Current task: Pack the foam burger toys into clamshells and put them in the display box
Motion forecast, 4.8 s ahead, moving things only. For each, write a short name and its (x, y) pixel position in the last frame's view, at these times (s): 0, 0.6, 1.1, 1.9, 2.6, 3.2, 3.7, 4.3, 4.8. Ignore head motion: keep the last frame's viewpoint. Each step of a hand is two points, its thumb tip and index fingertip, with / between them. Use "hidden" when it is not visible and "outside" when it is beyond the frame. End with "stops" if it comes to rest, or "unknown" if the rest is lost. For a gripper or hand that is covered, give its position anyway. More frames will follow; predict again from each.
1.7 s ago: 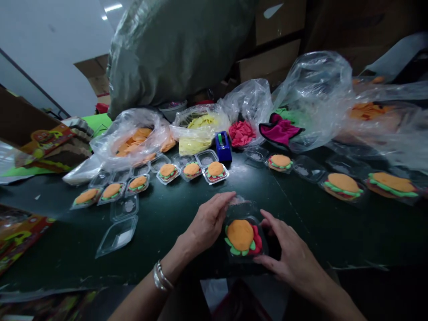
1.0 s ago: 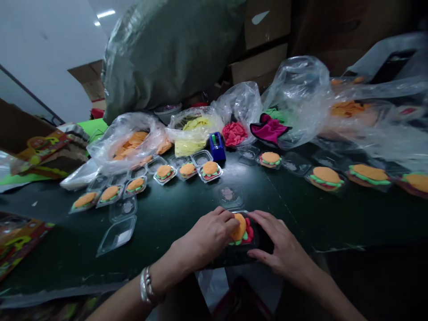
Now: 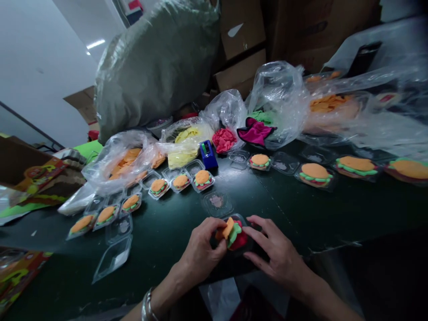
foam burger in clear clamshell: (233, 234) (230, 233) (234, 234) (230, 236) (226, 234) (220, 236) (219, 245) (222, 246) (223, 240)
left hand: (223, 239)/(229, 232) (220, 241)/(228, 231) (228, 241)/(233, 228) (220, 247)/(227, 247) (229, 240)/(232, 229) (198, 203)/(198, 190) (201, 219)/(206, 205) (220, 281)/(227, 245) (222, 272)/(228, 247)
right hand: (250, 248)/(242, 230) (247, 251)/(233, 227) (263, 247)/(249, 236) (249, 255)/(236, 241) (243, 253)/(230, 244) (235, 215)/(229, 201) (237, 257)/(226, 217) (240, 259)/(224, 240) (236, 263)/(221, 240)

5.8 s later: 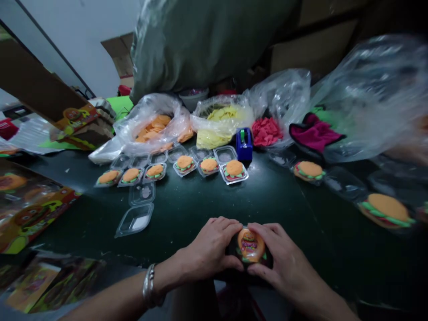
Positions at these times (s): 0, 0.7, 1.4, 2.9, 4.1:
foam burger in clear clamshell: (250, 245) (255, 262) (264, 278) outside outside
left hand: (246, 275)/(245, 233) (251, 245)/(246, 243) (256, 255)/(254, 250) outside outside
right hand: (257, 263)/(246, 228) (256, 268)/(256, 252) (265, 287)/(268, 265) outside outside

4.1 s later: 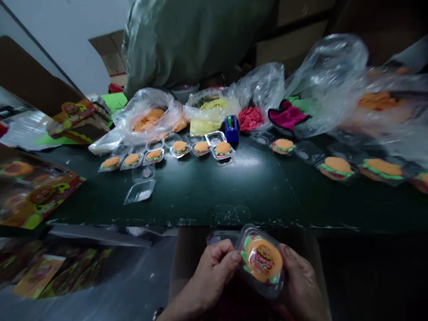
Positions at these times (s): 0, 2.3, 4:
foam burger in clear clamshell: (261, 261) (194, 195) (206, 224)
left hand: (241, 252)/(230, 269) (186, 190)/(197, 186) (198, 230)/(201, 204)
right hand: (277, 245)/(267, 257) (228, 126)/(232, 125) (218, 230)/(219, 235)

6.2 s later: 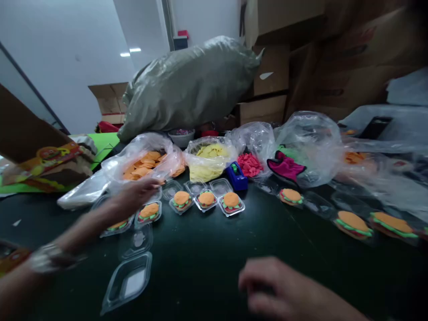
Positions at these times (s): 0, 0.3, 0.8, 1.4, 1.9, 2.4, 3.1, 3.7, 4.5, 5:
foam burger in clear clamshell: (231, 203) (231, 203) (245, 225) (260, 261) (264, 261) (265, 262) (262, 260) (262, 260) (260, 257) (267, 258)
right hand: (248, 280)/(244, 270) (251, 185)/(245, 179) (261, 200)/(256, 195) (260, 274)/(254, 244) (270, 271)/(264, 239) (274, 280)/(269, 243) (273, 281)/(267, 243) (274, 278)/(269, 246) (265, 272)/(271, 231) (263, 274)/(268, 234)

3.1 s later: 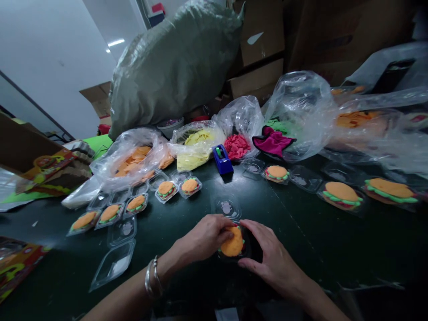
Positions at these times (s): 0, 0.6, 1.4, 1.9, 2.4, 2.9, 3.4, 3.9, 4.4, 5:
foam burger in clear clamshell: (232, 242) (230, 242) (230, 240) (233, 242) (229, 237) (229, 239) (231, 248) (229, 255) outside outside
left hand: (231, 234)/(237, 235) (217, 238)/(224, 237) (217, 197)/(223, 196) (217, 259)/(242, 241) (230, 253)/(234, 224) (229, 255)/(233, 223) (225, 230)/(224, 230) (223, 236)/(225, 234) outside outside
right hand: (243, 259)/(239, 224) (244, 257)/(239, 228) (238, 252)/(243, 213) (235, 254)/(240, 216) (239, 252)/(229, 224) (243, 253)/(231, 223) (243, 253)/(236, 228) (240, 254)/(231, 235) outside outside

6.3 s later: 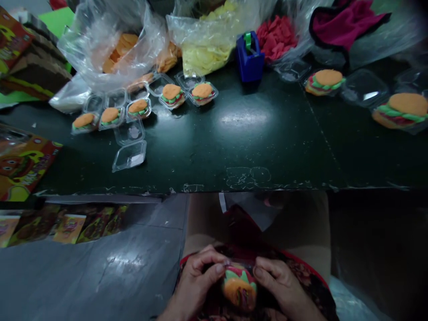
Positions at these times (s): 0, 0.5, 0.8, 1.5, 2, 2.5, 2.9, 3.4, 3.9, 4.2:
foam burger in clear clamshell: (239, 287) (246, 270) (258, 263) (268, 238) (264, 292) (262, 290) (257, 259) (259, 282) outside (247, 280)
left hand: (226, 262)/(229, 266) (243, 247)/(245, 247) (264, 245)/(262, 240) (253, 243)/(245, 230) (258, 269)/(259, 266) (257, 267)/(258, 269) (248, 242)/(243, 242) (246, 257)/(240, 257) (246, 309)/(244, 296) (249, 253)/(249, 252)
right hand: (251, 265)/(262, 285) (263, 264)/(275, 279) (273, 258)/(269, 250) (292, 242)/(287, 229) (267, 271)/(274, 277) (263, 265)/(266, 276) (263, 240)/(266, 248) (272, 261)/(285, 281) (260, 296)/(278, 313) (252, 256)/(259, 267)

